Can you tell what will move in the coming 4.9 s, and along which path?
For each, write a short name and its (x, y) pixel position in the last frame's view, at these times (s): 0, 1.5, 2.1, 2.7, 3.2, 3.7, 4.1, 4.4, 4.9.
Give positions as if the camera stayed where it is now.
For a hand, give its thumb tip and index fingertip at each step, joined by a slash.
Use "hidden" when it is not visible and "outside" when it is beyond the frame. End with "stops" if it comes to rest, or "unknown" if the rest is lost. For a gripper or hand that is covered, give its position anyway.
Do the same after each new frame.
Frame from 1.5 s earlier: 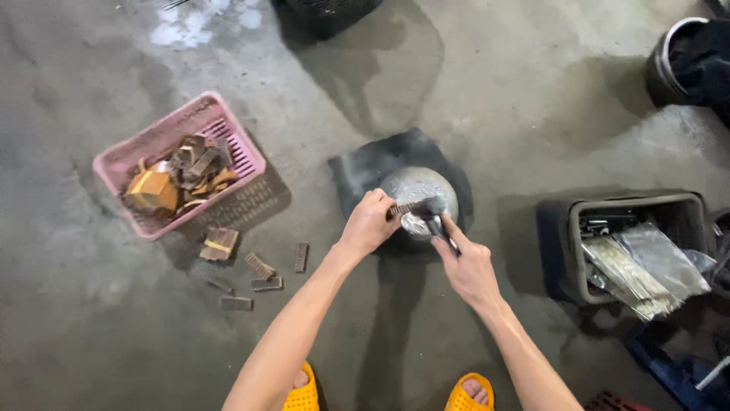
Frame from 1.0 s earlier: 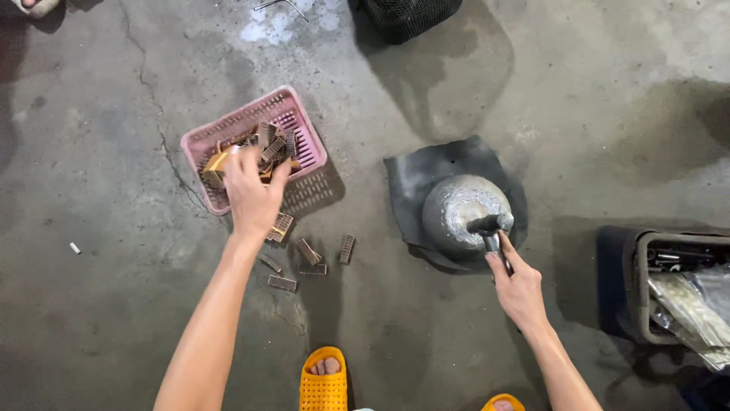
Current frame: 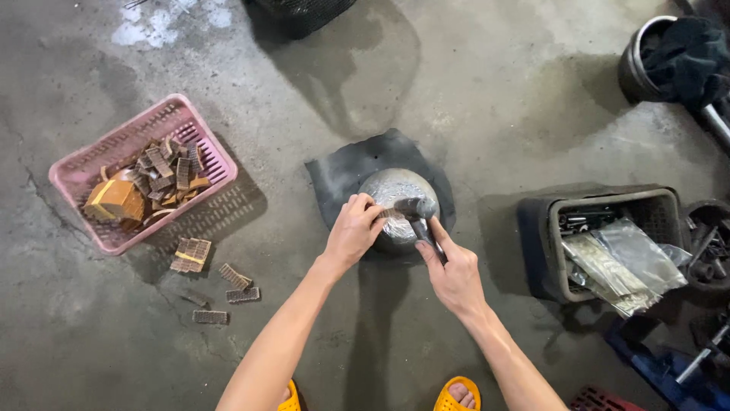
brown grooved friction pad: (235, 276) (235, 276) (235, 276) (235, 276) (235, 276) (371, 218) (394, 212) (394, 210) (391, 216)
left hand: (384, 222)/(382, 214) (383, 221)/(385, 209) (382, 215)/(376, 215) (268, 190)/(269, 190) (207, 269)/(214, 249) (363, 227)/(367, 221) (386, 222)/(385, 210) (389, 219)/(386, 210) (387, 226)/(379, 216)
right hand: (419, 245)/(427, 216) (432, 238)/(438, 215) (423, 239)/(428, 209) (417, 248)/(424, 222) (420, 247)/(426, 223) (437, 240)/(437, 222) (432, 245)/(437, 222) (422, 240)/(429, 214) (419, 244)/(421, 215)

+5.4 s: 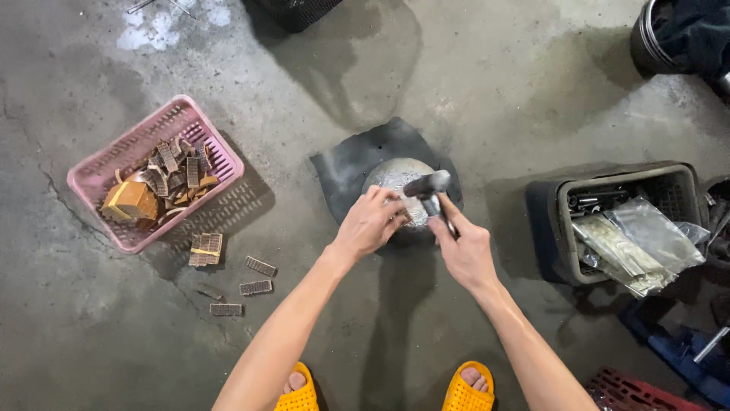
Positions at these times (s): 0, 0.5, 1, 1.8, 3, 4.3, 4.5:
ball-peen hammer: (432, 205) (427, 215) (426, 214) (431, 221) (431, 218) (449, 215) (439, 219)
brown grooved friction pad: (260, 266) (260, 266) (260, 266) (260, 266) (396, 203) (409, 212) (406, 203)
left hand: (403, 219)/(402, 208) (389, 213)/(387, 206) (388, 211)/(380, 209) (193, 200)/(171, 190) (391, 213)/(390, 204) (395, 213)/(403, 204) (398, 214)/(397, 201)
right hand: (433, 222)/(437, 196) (425, 229)/(432, 206) (425, 227)/(433, 200) (431, 238)/(434, 216) (425, 232)/(434, 205) (451, 229)/(453, 208) (439, 233)/(443, 212)

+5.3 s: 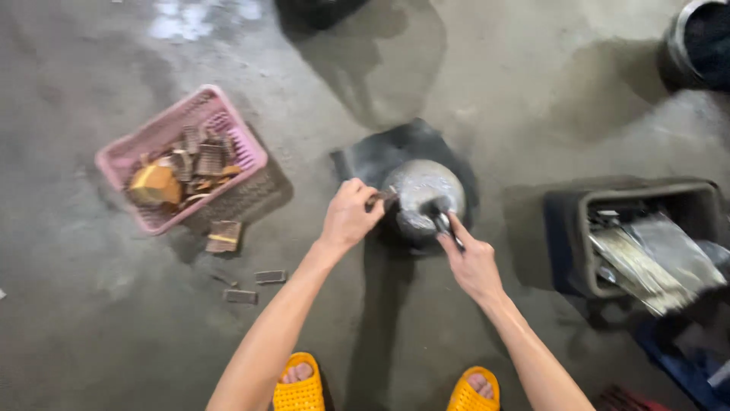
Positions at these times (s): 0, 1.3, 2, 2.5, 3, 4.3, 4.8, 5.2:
ball-peen hammer: (444, 223) (464, 223) (447, 213) (456, 217) (460, 210) (453, 213) (468, 221) (468, 221)
brown grooved friction pad: (270, 276) (415, 205) (416, 208) (418, 208) (424, 202) (417, 206) (408, 198) hidden
left hand: (381, 204)/(374, 197) (404, 215)/(408, 201) (407, 214)/(403, 207) (405, 215)/(402, 210) (413, 214)/(434, 203) (408, 215)/(400, 207) (402, 205)/(405, 202) (412, 209)/(418, 201)
right hand: (441, 240)/(447, 215) (461, 235)/(467, 217) (449, 231)/(453, 203) (446, 235)/(461, 207) (453, 227)/(461, 201) (450, 227)/(460, 201) (468, 234)/(469, 215) (465, 234)/(468, 217)

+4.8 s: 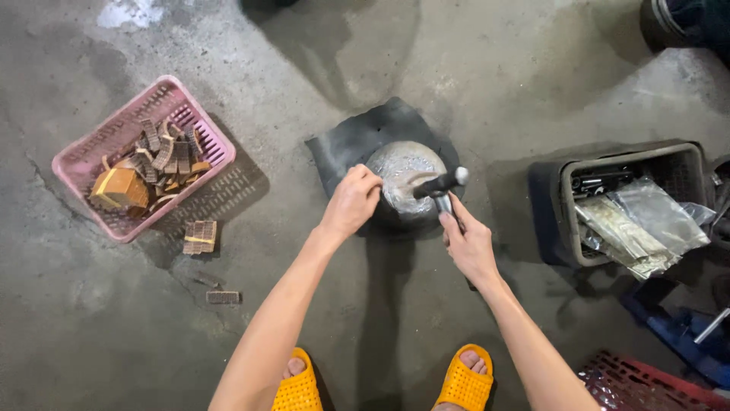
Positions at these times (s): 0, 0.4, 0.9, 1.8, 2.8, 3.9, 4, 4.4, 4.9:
ball-peen hammer: (444, 203) (444, 203) (493, 205) (539, 233) (482, 215) (435, 201) (434, 200) (430, 199) (421, 206)
brown grooved friction pad: (382, 183) hidden hidden (411, 172) hidden hidden hidden hidden hidden
brown grooved friction pad: (206, 281) (206, 281) hidden hidden (187, 293) (396, 189) stops
left hand: (377, 190)/(381, 187) (387, 194)/(393, 186) (378, 215)/(381, 178) (395, 187)/(394, 174) (180, 287)/(187, 264) (393, 199)/(388, 191) (393, 199)/(388, 192) (390, 198)/(384, 193) (391, 208)/(384, 196)
right hand: (446, 216)/(446, 197) (442, 217)/(445, 198) (477, 227)/(489, 205) (445, 185)/(448, 176) (479, 245)/(498, 238) (435, 219)/(443, 193) (431, 214)/(439, 188) (428, 212)/(437, 186) (420, 223)/(425, 194)

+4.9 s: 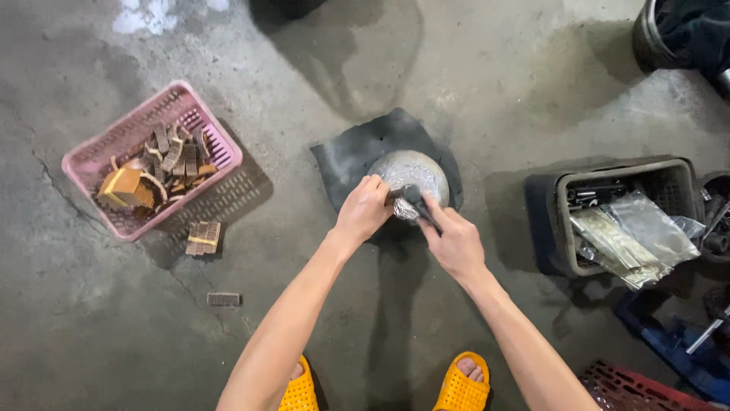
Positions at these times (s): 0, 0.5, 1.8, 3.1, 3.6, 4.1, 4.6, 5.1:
ball-peen hammer: (420, 207) (431, 199) (425, 204) (443, 215) (443, 199) (433, 198) (431, 203) (446, 201)
brown grooved friction pad: (224, 299) (224, 299) (224, 299) (375, 201) (407, 192) (405, 192) (401, 196) (406, 192)
left hand: (390, 210)/(383, 198) (400, 212)/(383, 202) (386, 203)/(381, 199) (373, 215)/(369, 201) (399, 202)/(395, 193) (396, 201)/(389, 195) (393, 212)/(385, 202) (398, 207)/(400, 188)
right hand: (419, 224)/(424, 195) (431, 219)/(438, 189) (423, 221)/(430, 194) (439, 229)/(447, 206) (437, 213)/(444, 194) (429, 215)/(435, 202) (431, 219)/(434, 191) (445, 215)/(452, 192)

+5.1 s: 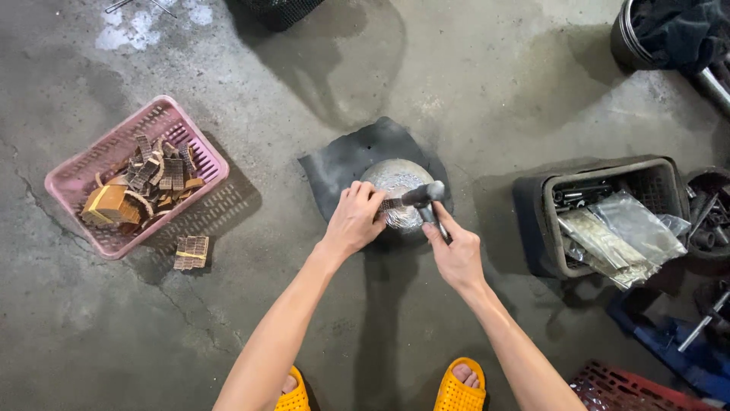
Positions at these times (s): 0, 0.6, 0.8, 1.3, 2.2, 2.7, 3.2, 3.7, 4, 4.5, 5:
ball-peen hammer: (427, 213) (414, 212) (406, 218) (420, 221) (491, 225) (482, 245) stops
bundle of brown friction pads: (190, 252) (190, 252) (190, 252) (190, 252) (367, 212) (341, 182) (223, 198) (243, 241) (243, 241) (243, 241) hidden
brown grooved friction pad: hidden hidden hidden hidden hidden hidden (329, 193) (308, 220) (328, 213) (333, 220) (422, 195)
yellow rubber band: (190, 256) (190, 256) (190, 256) (250, 242) (368, 216) (347, 178) hidden hidden hidden (229, 86) (229, 86)
left hand: (382, 219)/(383, 200) (382, 213)/(373, 210) (380, 215)/(372, 210) (185, 197)/(136, 173) (359, 208)/(367, 198) (347, 173)/(348, 171) (208, 184)/(223, 186) (324, 235)/(318, 215) (316, 243)/(317, 239) (325, 225)/(338, 222) (258, 240)/(250, 229)
right hand: (427, 227)/(434, 204) (413, 225)/(419, 199) (408, 233)/(409, 207) (424, 234)/(428, 212) (479, 246)/(488, 224) (343, 207)/(357, 195) (334, 186)/(345, 182) (313, 213)/(321, 208) (330, 211)/(342, 211) (329, 234)/(327, 213) (421, 209)/(415, 188)

